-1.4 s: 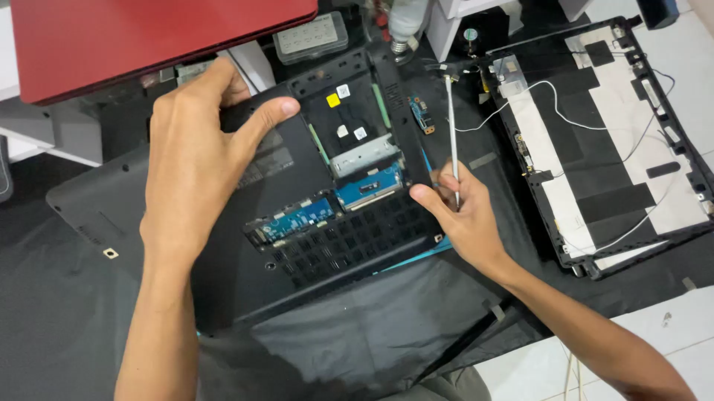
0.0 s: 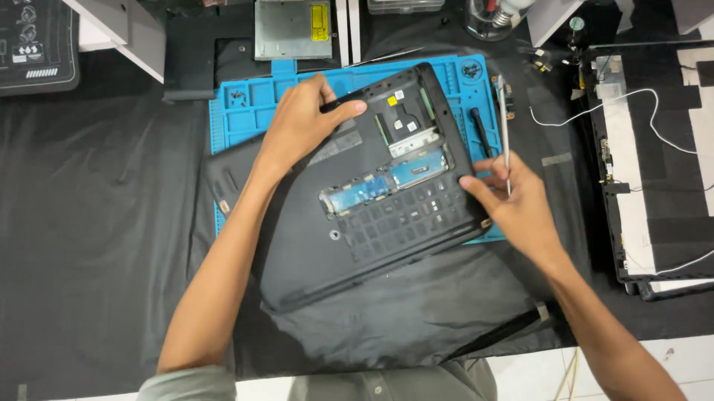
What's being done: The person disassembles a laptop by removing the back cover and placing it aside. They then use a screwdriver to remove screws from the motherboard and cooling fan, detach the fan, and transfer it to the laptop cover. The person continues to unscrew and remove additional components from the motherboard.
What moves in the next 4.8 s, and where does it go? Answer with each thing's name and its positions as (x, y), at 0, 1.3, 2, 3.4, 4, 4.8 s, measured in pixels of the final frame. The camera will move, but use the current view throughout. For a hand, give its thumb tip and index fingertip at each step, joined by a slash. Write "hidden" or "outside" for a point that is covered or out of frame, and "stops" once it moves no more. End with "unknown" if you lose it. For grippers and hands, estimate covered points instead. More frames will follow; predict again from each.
black laptop bottom cover: (351, 187) (348, 183) (349, 179) (334, 178) (293, 204) (130, 253)
metal pry tool: (504, 134) (524, 161) stops
left hand: (364, 108)/(323, 109) (370, 111)/(348, 106) (394, 267)/(407, 190) (367, 286)/(391, 205) (125, 320)/outside (68, 376)/(63, 369)
right hand: (469, 182)/(498, 183) (508, 187)/(522, 160) (457, 258)/(430, 185) (474, 205)/(456, 167) (392, 134)/(400, 126) (164, 154)/(159, 137)

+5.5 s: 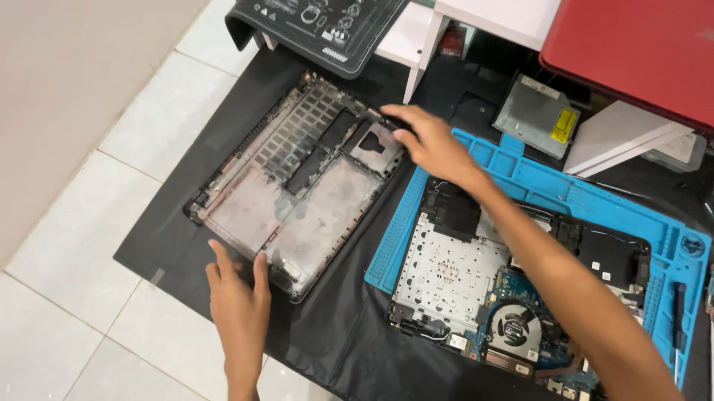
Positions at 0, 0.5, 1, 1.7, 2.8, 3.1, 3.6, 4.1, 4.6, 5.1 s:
silver optical drive: (538, 115) (538, 115) (537, 93) (490, 177) (231, 240) (233, 240) (232, 238) (234, 232) (238, 235) (240, 223)
left hand: (262, 256)/(216, 239) (414, 232)/(401, 198) (477, 108)/(504, 76) (423, 187)/(420, 169) (194, 258)/(177, 256) (195, 260)/(179, 252) (196, 271)/(172, 250) (214, 274)/(184, 253) (218, 275)/(186, 256) (258, 243)/(222, 229)
right hand: (399, 133)/(385, 108) (486, 115)/(547, 85) (499, 113)/(537, 91) (474, 185)/(512, 158) (317, 192)/(313, 171) (305, 204)/(298, 186) (261, 238)/(251, 209) (265, 242)/(257, 205) (282, 219)/(274, 187) (347, 154)/(378, 110)

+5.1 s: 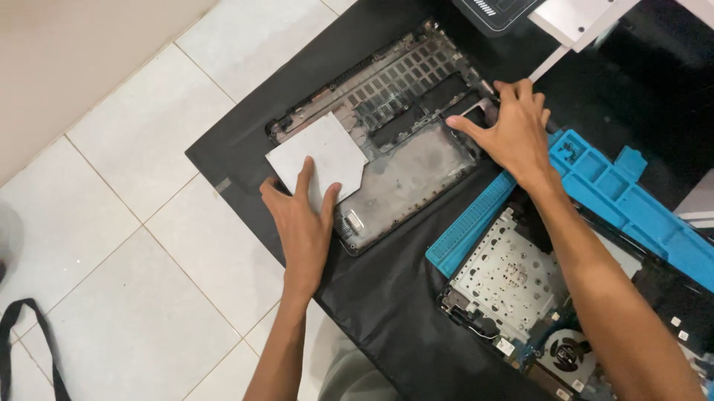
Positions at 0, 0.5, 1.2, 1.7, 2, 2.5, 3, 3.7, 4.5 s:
black laptop bottom cover: (385, 136) (383, 133) (378, 116) (371, 96) (372, 118) stops
laptop body with motherboard: (569, 312) (569, 312) (569, 312) (569, 312) (569, 312) (595, 316) (601, 315) (630, 323) (630, 323)
silver optical drive: (318, 159) (323, 147) (311, 130) (311, 114) (321, 130) (335, 138) stops
left hand: (339, 185)/(309, 159) (346, 170)/(311, 141) (362, 191)/(333, 155) (372, 188)/(345, 155) (408, 211)/(392, 177) (524, 252)/(526, 214) (522, 222)/(518, 183) (594, 306)/(632, 275) (591, 322)/(641, 307)
right hand: (451, 122)/(501, 84) (450, 122)/(500, 83) outside outside outside outside outside outside outside

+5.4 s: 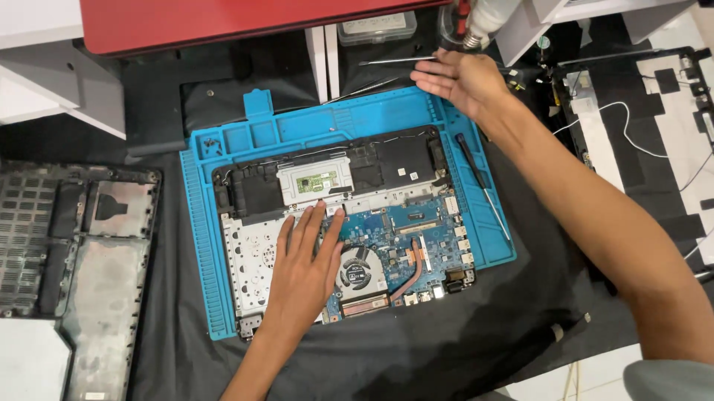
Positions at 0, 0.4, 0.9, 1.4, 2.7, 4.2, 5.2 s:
laptop body with motherboard: (344, 228) (344, 228) (344, 228) (344, 228) (335, 237) (359, 251) (357, 221)
black and blue screwdriver: (482, 184) (482, 184) (483, 175) (488, 169) (417, 149) (443, 334) (395, 303)
left hand: (340, 247)/(338, 211) (340, 247)/(341, 212) (339, 247)/(341, 212) (298, 235)/(294, 204) (215, 264)/(225, 229) (332, 144)/(317, 141) (379, 133)/(378, 122)
right hand: (443, 50)/(432, 55) (493, 90)/(473, 90) (471, 180)/(481, 152) (486, 169)/(489, 152) (418, 166)/(431, 162) (419, 349)/(435, 344) (391, 302)/(367, 304)

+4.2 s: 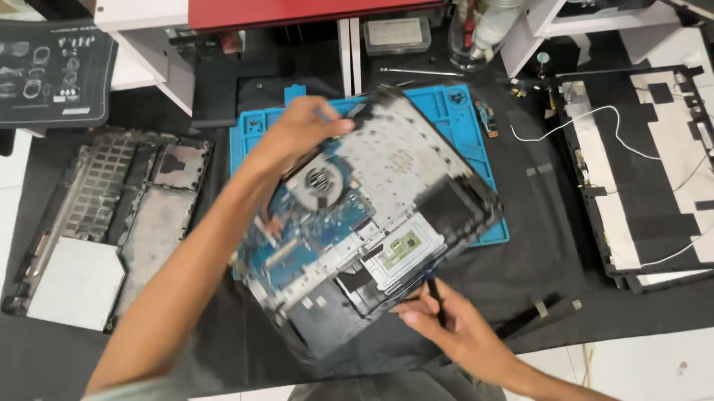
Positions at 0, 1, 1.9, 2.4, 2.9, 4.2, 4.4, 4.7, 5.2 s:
laptop body with motherboard: (366, 223) (369, 205) stops
black and blue screwdriver: (437, 303) (397, 275) (344, 118) (348, 122) (341, 135) (341, 128) (348, 124) stops
left hand: (351, 128)/(338, 126) (394, 121)/(395, 113) (316, 125)/(328, 111) (319, 130)/(334, 115) (337, 152)/(353, 143) (351, 152)/(343, 137) (354, 155)/(354, 140) (355, 160)/(343, 147) (344, 153)/(341, 139)
right hand: (412, 313)/(428, 311) (391, 272)/(370, 275) (354, 119)/(366, 80) (356, 128)/(368, 87) (338, 143)/(358, 121) (343, 148)/(355, 113) (352, 137)/(359, 114) (341, 142)/(350, 112) (342, 138)/(354, 106)

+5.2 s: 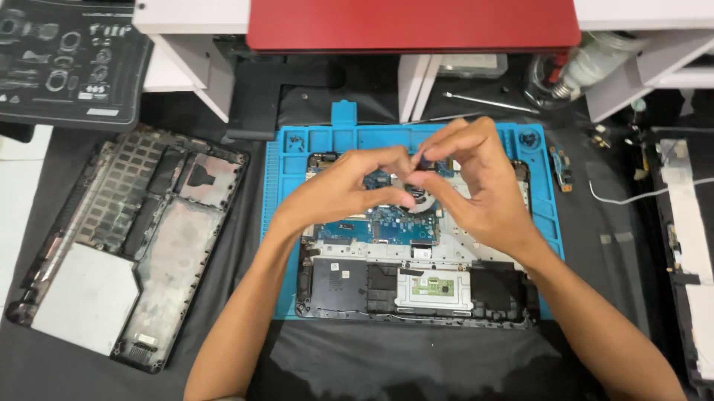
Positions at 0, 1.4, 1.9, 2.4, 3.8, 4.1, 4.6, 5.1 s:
black and blue screwdriver: (422, 167) (528, 163) (512, 256) (510, 256) (469, 156) (475, 146) stops
left hand: (413, 198)/(409, 179) (317, 190)/(316, 185) (321, 226)/(328, 221) (302, 211)/(308, 204) (321, 133)/(312, 120) (314, 133)/(314, 117) (385, 149)/(397, 142) (426, 171)/(436, 164)
right hand: (416, 185)/(439, 155) (535, 154)/(523, 169) (515, 225)/(503, 230) (515, 224)/(501, 230) (491, 146)/(509, 114) (489, 141)/(533, 108) (487, 137)/(520, 114) (484, 135)/(519, 111)

